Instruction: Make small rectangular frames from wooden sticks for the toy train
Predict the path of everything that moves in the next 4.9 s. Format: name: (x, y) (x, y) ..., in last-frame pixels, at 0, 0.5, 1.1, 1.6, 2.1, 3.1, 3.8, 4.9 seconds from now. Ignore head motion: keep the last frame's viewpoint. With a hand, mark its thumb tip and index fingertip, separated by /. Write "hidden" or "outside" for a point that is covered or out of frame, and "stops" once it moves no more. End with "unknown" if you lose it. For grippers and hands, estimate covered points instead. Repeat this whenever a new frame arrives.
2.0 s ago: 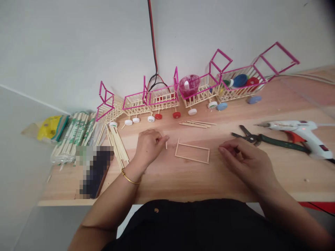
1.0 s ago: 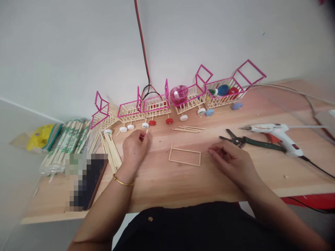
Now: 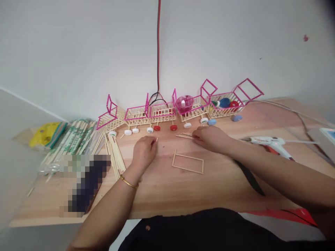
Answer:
very short wooden stick: (157, 139) (153, 136) hidden hidden hidden hidden hidden (141, 147)
long wooden stick: hidden (175, 136) (164, 143) (164, 143) (164, 143) (165, 141) (157, 136) (151, 142)
long wooden stick: hidden hidden (161, 138) (163, 137) (162, 137) (166, 136) (156, 135) (151, 142)
left hand: (156, 142)/(157, 142) (152, 139)/(153, 139) (151, 140)/(153, 138) (147, 141)/(150, 136) (149, 141)/(151, 139) (156, 142)/(158, 142) (153, 143)/(153, 144) (176, 157)/(172, 156)
right hand: (194, 138)/(196, 139) (186, 139)/(186, 138) (174, 139)/(174, 141) unknown

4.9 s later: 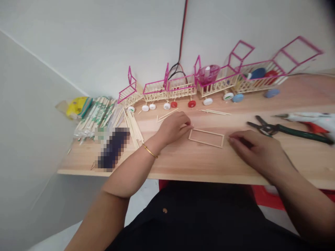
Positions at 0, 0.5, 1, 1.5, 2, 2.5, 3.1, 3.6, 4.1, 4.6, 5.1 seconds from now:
long wooden stick: (208, 132) (208, 132) (207, 132) (206, 132) (200, 130) (194, 122) (194, 121) (197, 117) (197, 117) (197, 117) (194, 124)
long wooden stick: (206, 143) (205, 142) (204, 142) (204, 142) (199, 139) (198, 132) (198, 131) (196, 123) (197, 128) stops
short wooden stick: (222, 141) (222, 140) (222, 139) (221, 139) (210, 137) (202, 127) (201, 126) (201, 121) hidden hidden hidden
left hand: (194, 126)/(188, 127) (191, 136)/(196, 136) (194, 140)/(196, 137) (196, 140)/(196, 139) (192, 136)/(193, 137) (183, 129)/(185, 126) (184, 129)/(185, 131) (180, 123)/(181, 124) (183, 127)/(185, 129) (178, 123)/(180, 123) (182, 124)/(186, 123)
right hand: (232, 140)/(230, 138) (232, 142)/(226, 137) (222, 146)/(220, 137) (218, 145)/(217, 141) (212, 141)/(209, 137) (208, 123)/(204, 122) (202, 118)/(200, 119) (215, 111)/(210, 112) (205, 118)/(201, 119) (220, 112)/(214, 113) (207, 122)/(200, 122)

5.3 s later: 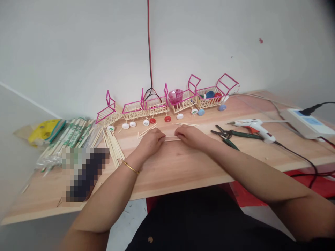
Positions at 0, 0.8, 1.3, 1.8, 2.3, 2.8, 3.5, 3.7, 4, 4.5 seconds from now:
short wooden stick: hidden hidden (181, 131) (179, 140) (178, 148) stops
short wooden stick: hidden hidden hidden hidden (161, 139) (164, 136) (166, 134) stops
left hand: (164, 139)/(167, 138) (163, 141)/(166, 142) (163, 140)/(166, 140) (165, 140)/(168, 140) (157, 138)/(157, 141) (161, 139)/(161, 142) (165, 141)/(165, 143) (165, 142)/(165, 143) (164, 139)/(166, 139) (166, 140)/(168, 140)
right hand: (179, 136)/(175, 137) (188, 126)/(188, 127) (184, 132)/(183, 133) (182, 133)/(181, 134) (178, 143)/(176, 145) (183, 139)/(182, 140) (186, 140)/(185, 141) (187, 138)/(185, 139) (186, 131)/(184, 132) (184, 140)/(182, 142)

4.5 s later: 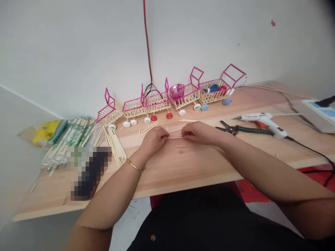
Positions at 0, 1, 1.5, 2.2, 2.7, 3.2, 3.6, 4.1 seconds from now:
long wooden stick: (176, 131) (176, 131) (176, 131) (178, 126) (184, 126) stops
long wooden stick: (177, 138) (176, 138) (181, 138) (182, 138) (187, 136) (193, 126) stops
right hand: (186, 137)/(185, 139) (185, 137)/(183, 139) (186, 129)/(183, 132) (187, 124)/(187, 127) (197, 134)/(198, 137) (266, 112)/(266, 116) (256, 121)/(275, 126) unknown

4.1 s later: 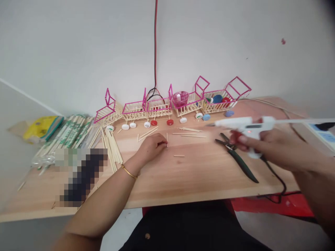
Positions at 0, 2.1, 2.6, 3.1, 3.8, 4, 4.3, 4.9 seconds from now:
short wooden stick: (167, 139) (167, 139) (167, 139) (167, 139) (167, 139) (167, 139) (169, 138) (182, 137)
left hand: (165, 144)/(168, 145) (156, 134)/(159, 133) (132, 126)/(133, 126) (145, 137)/(146, 139) (148, 132)/(148, 134) (158, 136)/(157, 138) (168, 142)/(164, 144) (178, 142)/(180, 143)

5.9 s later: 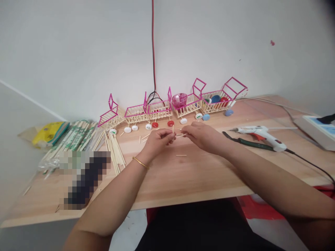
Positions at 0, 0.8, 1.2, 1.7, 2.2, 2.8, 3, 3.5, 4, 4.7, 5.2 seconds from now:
short wooden stick: (173, 130) (182, 133) (180, 134) (178, 136) (179, 136) (179, 137) (180, 137) (183, 132) (174, 130) (185, 131) (179, 127)
left hand: (176, 135)/(176, 139) (183, 141)/(183, 144) (179, 144)/(182, 144) (178, 145)/(179, 147) (178, 146)/(179, 147) (178, 145)/(176, 148) (178, 146)/(178, 149) (185, 143)/(185, 145) (180, 137)/(178, 139) (186, 139)/(189, 138) (181, 134)/(181, 138)
right hand: (187, 135)/(182, 134) (180, 137)/(183, 141) (178, 140)/(181, 142) (178, 141)/(182, 144) (178, 142)/(183, 144) (178, 142)/(181, 145) (178, 142)/(181, 145) (179, 138)/(183, 141) (179, 145)/(178, 139) (183, 133)/(186, 137) (214, 142)/(212, 130)

